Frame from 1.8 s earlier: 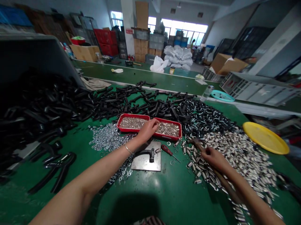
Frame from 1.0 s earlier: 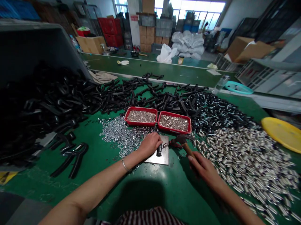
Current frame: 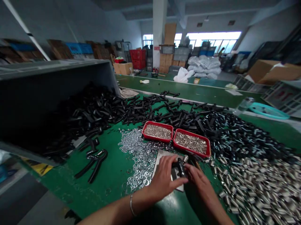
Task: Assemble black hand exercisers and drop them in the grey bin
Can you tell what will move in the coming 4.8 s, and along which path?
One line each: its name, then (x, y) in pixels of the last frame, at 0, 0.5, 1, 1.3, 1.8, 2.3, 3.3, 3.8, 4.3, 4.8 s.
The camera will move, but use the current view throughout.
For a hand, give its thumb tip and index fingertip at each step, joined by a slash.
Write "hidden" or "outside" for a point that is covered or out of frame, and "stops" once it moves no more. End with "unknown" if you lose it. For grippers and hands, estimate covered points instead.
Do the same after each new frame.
black exerciser handle with spring: (180, 169) (183, 175) (177, 174) (177, 185) (186, 191) (180, 182) (164, 170) stops
curved black exerciser handle: hidden hidden (129, 110) (168, 161) (171, 187) (163, 182) (152, 169) (151, 168) stops
small metal rivet: hidden hidden hidden (182, 142) hidden hidden hidden hidden hidden (186, 152)
left hand: (185, 182)/(177, 158) (141, 129)/(141, 126) (131, 109)/(127, 107) (164, 142)/(164, 143) (184, 161)/(184, 166) (177, 155)/(180, 157) (177, 141)/(179, 141) (182, 139)/(182, 141) (181, 138)/(178, 139) (171, 156)/(169, 157)
right hand: (191, 167)/(184, 165) (190, 175)/(190, 169) (188, 164)/(184, 163) (186, 167)/(182, 172) (190, 171)/(190, 176) (181, 164)/(183, 171) (191, 143)/(192, 144) (191, 141)/(191, 142) (194, 140)/(190, 139) (187, 150)/(186, 150)

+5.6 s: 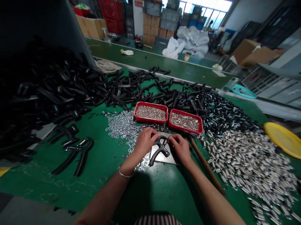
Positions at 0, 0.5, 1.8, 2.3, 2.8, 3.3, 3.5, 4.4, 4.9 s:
wooden-handled hammer: (205, 164) (205, 164) (199, 162) (225, 167) (229, 165) stops
red-handled screwdriver: (186, 146) (186, 146) (186, 146) (186, 146) (185, 147) (181, 136) (180, 135) (190, 145) (195, 153)
black exerciser handle with spring: (158, 153) (157, 153) (163, 149) (156, 156) (160, 149) (161, 154) (160, 152) (160, 150) (161, 149)
curved black exerciser handle: (158, 141) (158, 144) (159, 142) (163, 154) (168, 153) (172, 155) (171, 154) stops
left hand: (159, 134)/(157, 136) (162, 139)/(158, 140) (161, 151)/(159, 133) (166, 147)/(162, 135) (166, 150)/(165, 142) (166, 150)/(165, 142) (166, 148)/(166, 141) (166, 141)/(165, 134) (145, 109)/(145, 110)
right hand: (170, 137)/(169, 139) (169, 140)/(169, 139) (187, 155)/(186, 157) (215, 155)/(212, 159) (186, 147)/(188, 147) (179, 136)/(178, 137) (179, 135)/(178, 136) (190, 144)/(191, 143) (160, 115)/(161, 116)

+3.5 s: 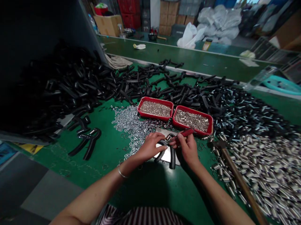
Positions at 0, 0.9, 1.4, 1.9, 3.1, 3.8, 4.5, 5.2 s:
wooden-handled hammer: (239, 179) (239, 179) (239, 179) (239, 179) (239, 179) (239, 179) (220, 173) (196, 167)
red-handled screwdriver: (182, 135) (193, 147) (197, 155) stops
left hand: (166, 147)/(167, 139) (166, 139)/(167, 131) (149, 105)/(149, 105) (151, 106)/(150, 106) (160, 127)/(160, 127) (169, 143)/(168, 142) (153, 109)/(154, 108) (153, 110)/(155, 111)
right hand: (180, 134)/(180, 135) (194, 146)/(196, 144) (164, 112)/(165, 113) (162, 112)/(162, 112) (170, 143)/(170, 144) (177, 145)/(175, 142) unknown

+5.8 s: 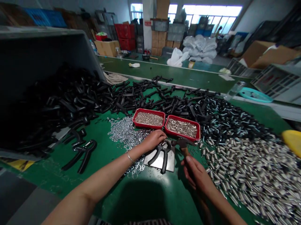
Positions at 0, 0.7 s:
wooden-handled hammer: (195, 176) (203, 179)

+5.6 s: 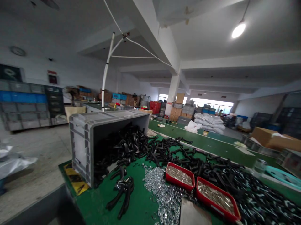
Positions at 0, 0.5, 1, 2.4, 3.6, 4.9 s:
steel coil spring: hidden hidden hidden outside (201, 216) (201, 201)

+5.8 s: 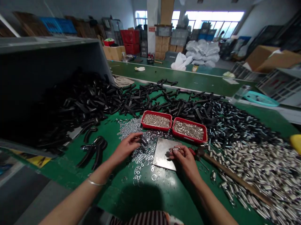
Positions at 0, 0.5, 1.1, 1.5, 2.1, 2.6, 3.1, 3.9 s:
steel coil spring: (175, 151) (181, 150) (144, 141) (151, 134) (167, 139) (168, 140) (165, 140) (162, 140)
short black exerciser handle: (140, 140) (168, 150) (143, 153) (154, 146) (169, 150) (169, 156) (168, 156) (165, 159)
adjusting screw with black knob: hidden hidden hidden hidden hidden hidden (215, 136) (179, 152)
small metal washer: hidden hidden (156, 170) (156, 169) (173, 149) hidden hidden hidden
left hand: (140, 144)/(142, 135) (172, 152)/(169, 143) (148, 141)/(147, 142) (157, 136)/(156, 138) (171, 140)/(170, 143) (175, 143)/(173, 145) (170, 142)/(169, 144) (168, 141)/(169, 145)
right hand: (175, 150)/(176, 148) (181, 152)/(182, 150) (158, 169)/(158, 169) (158, 174)/(157, 176) (175, 146)/(173, 148) (174, 155)/(171, 146) (215, 138)/(217, 137) (179, 156)/(178, 152)

